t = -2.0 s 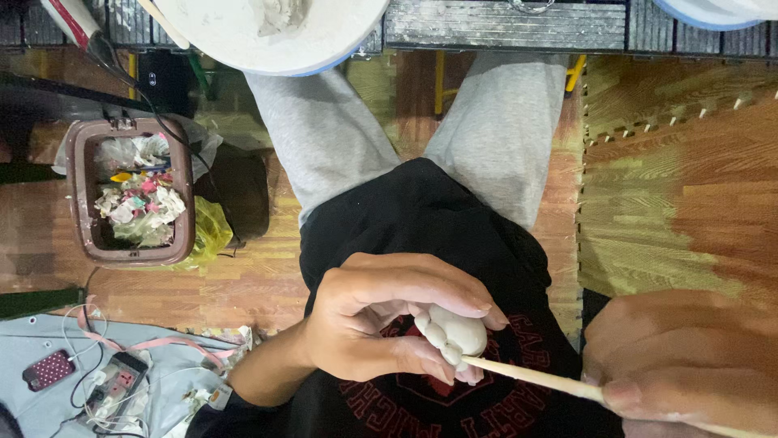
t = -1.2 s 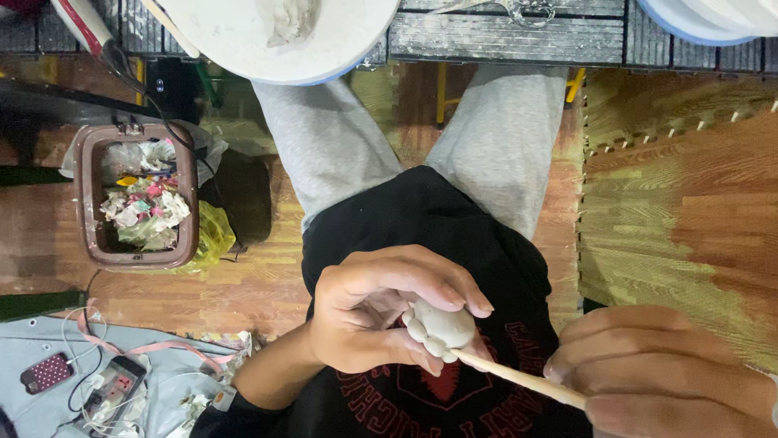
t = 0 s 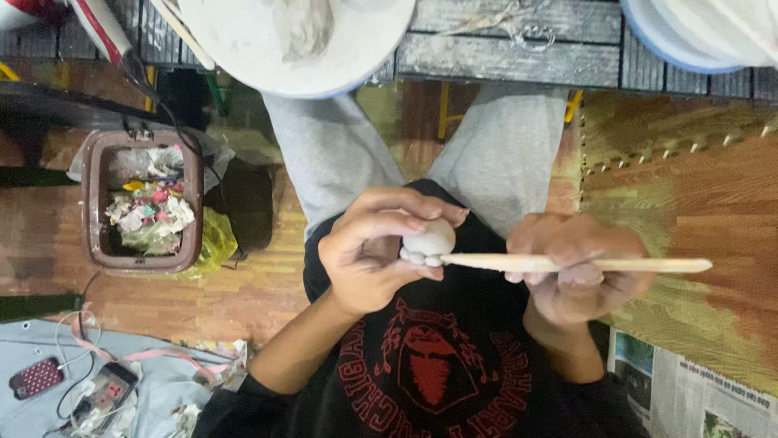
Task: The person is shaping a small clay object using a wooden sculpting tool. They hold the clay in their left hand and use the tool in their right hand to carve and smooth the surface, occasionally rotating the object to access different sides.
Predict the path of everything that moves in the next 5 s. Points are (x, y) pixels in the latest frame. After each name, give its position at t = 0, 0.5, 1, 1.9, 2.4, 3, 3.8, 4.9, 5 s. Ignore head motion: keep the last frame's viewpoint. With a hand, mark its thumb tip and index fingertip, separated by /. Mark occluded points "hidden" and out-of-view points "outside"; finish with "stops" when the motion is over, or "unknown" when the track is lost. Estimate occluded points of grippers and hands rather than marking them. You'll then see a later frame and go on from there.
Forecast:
small gray clay figure: (428, 241) (437, 266) (442, 272) (429, 290) (429, 291) (456, 290) (454, 295) stops
wooden sculpting knife: (576, 264) (591, 291) (605, 320) (607, 340) (607, 339) (622, 348) (618, 342) (620, 357) (618, 359)
left hand: (442, 275)/(424, 225) (444, 297)/(433, 252) (450, 304)/(439, 259) (451, 321)/(435, 269) (451, 321)/(437, 267) (447, 320)/(454, 266) (444, 318)/(448, 282) stops
right hand: (583, 280)/(576, 260) (593, 300)/(574, 279) (575, 330)/(577, 311) (588, 347)/(576, 326) (588, 347)/(576, 325) (631, 362)/(611, 332) (604, 354)/(599, 322) (610, 379)/(603, 345) (602, 369)/(606, 348)

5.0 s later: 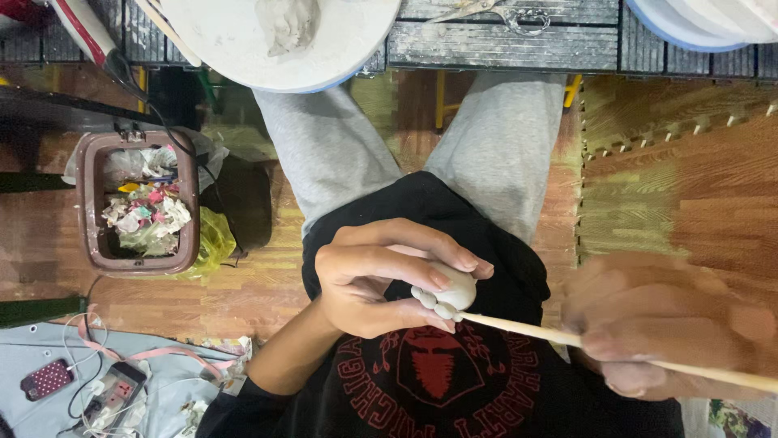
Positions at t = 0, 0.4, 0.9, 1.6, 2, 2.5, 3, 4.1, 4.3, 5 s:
small gray clay figure: (449, 292) (448, 294) (440, 293) (424, 290) (421, 282) (424, 312) (432, 324) stops
wooden sculpting knife: (620, 350) (622, 358) (604, 375) (596, 370) (595, 363) (601, 374) (579, 387) (578, 388) (562, 397) (601, 376)
left hand: (437, 316)/(444, 278) (436, 317)/(440, 281) (430, 316)/(434, 286) (421, 329)/(416, 286) (420, 317)/(409, 272) (442, 346)/(404, 317) (442, 361)/(424, 314) (450, 365)/(422, 317) (447, 356)/(415, 315) (442, 368)/(419, 316)
right hand: (604, 360)/(608, 339) (593, 367)/(603, 342) (576, 381)/(592, 369) (572, 358)/(586, 347) (557, 353)/(572, 344) (588, 384)/(604, 365) (570, 398)/(573, 377) (565, 403)/(566, 383) (549, 408)/(545, 384) (580, 366)/(578, 345)

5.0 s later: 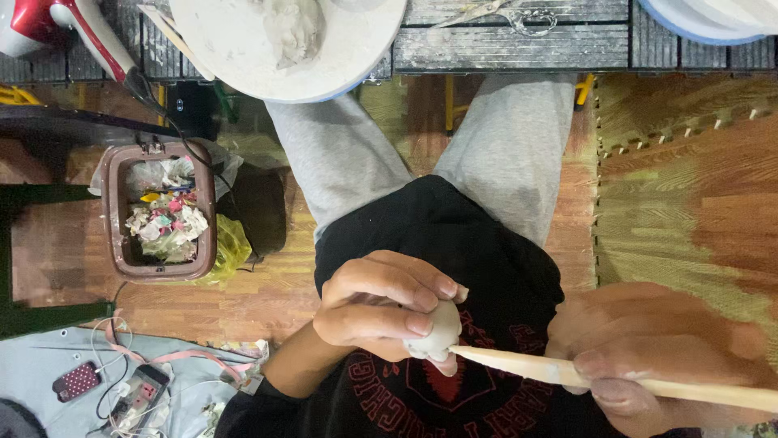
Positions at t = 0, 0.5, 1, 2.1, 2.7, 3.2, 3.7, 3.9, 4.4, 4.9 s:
small gray clay figure: (436, 331) (418, 318) (419, 292) (453, 273) (458, 287) (453, 291) (451, 289) (453, 292) (452, 290) (442, 290)
wooden sculpting knife: (614, 381) (627, 382) (604, 363) (616, 320) (622, 330) (624, 360) (617, 361) (622, 360) (617, 363) (568, 384)
left hand: (453, 371)/(428, 320) (436, 354)/(411, 304) (405, 315)/(414, 262) (437, 281)/(450, 249) (437, 305)/(451, 267) (429, 320)/(436, 276) (426, 318)/(437, 280) (427, 320)/(441, 281) (426, 317)/(438, 275) (420, 318)/(429, 276)
right hand: (592, 370)/(589, 349) (646, 386)/(609, 364) (589, 347)/(580, 322) (611, 325)/(617, 289) (617, 321)/(618, 299) (758, 360)/(604, 343) (643, 366)/(598, 327) (704, 371)/(604, 343) (590, 374)/(581, 341) (554, 393)/(571, 382)

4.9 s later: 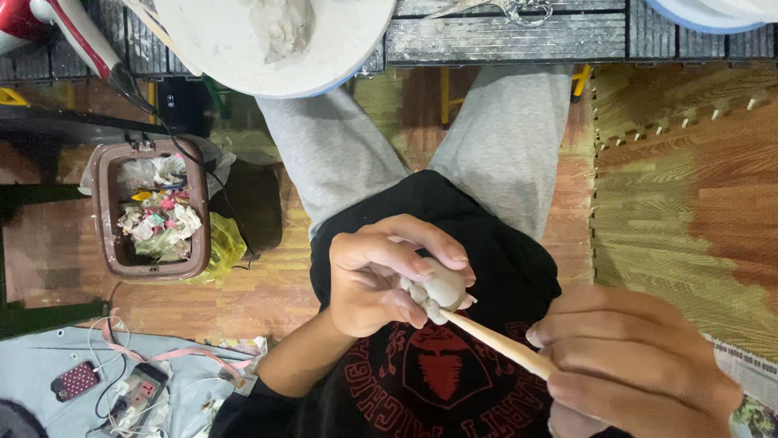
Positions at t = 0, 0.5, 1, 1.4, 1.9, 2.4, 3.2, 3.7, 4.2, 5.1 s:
small gray clay figure: (438, 288) (424, 281) (418, 282) (429, 241) (441, 246) (445, 255) (444, 243) (435, 204) (449, 208) (461, 257)
wooden sculpting knife: (565, 381) (537, 385) (530, 377) (594, 341) (593, 291) (595, 284) (623, 299) (591, 250) (601, 236) (633, 317)
left hand: (416, 316)/(424, 274) (401, 313)/(408, 266) (391, 315)/(403, 264) (397, 234)/(413, 211) (417, 243)/(426, 223) (422, 254)/(429, 234) (419, 244)/(435, 223) (408, 192)/(430, 162) (441, 234)/(435, 163) (480, 285)/(457, 222)
right hand: (551, 390)/(568, 379) (515, 400)/(521, 387) (492, 383)/(518, 368) (574, 337)/(591, 307) (590, 281)/(589, 263) (586, 264)/(574, 259) (606, 293)/(597, 265) (592, 248)/(587, 238) (621, 239)/(599, 235) (633, 315)/(609, 282)

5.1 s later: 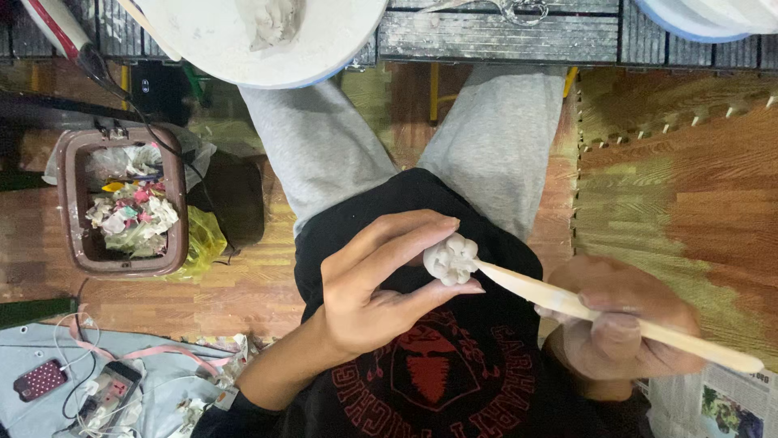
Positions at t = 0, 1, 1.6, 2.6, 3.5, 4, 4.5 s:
small gray clay figure: (451, 259) (434, 303) (430, 330) (426, 294) (400, 183) (416, 183) (424, 190)
wooden sculpting knife: (617, 320) (552, 255) (505, 285) (574, 263) outside outside outside
left hand: (469, 287)/(448, 224) (423, 347)/(470, 274) (437, 381)/(452, 264) (404, 317)/(433, 233) (386, 191)/(406, 159) (396, 190)/(421, 162) (409, 197)/(430, 169)
right hand: (618, 318)/(595, 285) (476, 335)/(539, 276) (447, 341)/(491, 314) (565, 337)/(572, 281) outside outside outside

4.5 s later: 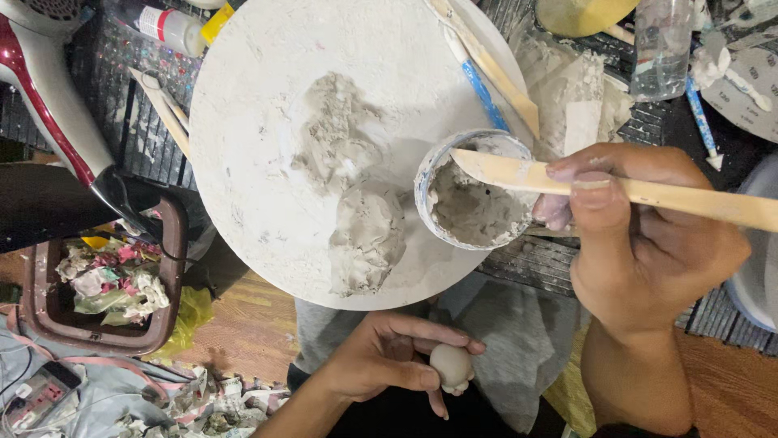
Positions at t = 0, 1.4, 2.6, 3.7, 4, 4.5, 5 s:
small gray clay figure: (451, 367) (456, 406) outside outside outside outside outside
wooden sculpting knife: (620, 190) (633, 434) outside outside outside outside outside
left hand: (434, 374)/(461, 338) outside/(451, 371) outside outside outside outside outside
right hand: (594, 165)/(582, 168) outside/(660, 420) outside outside outside outside outside

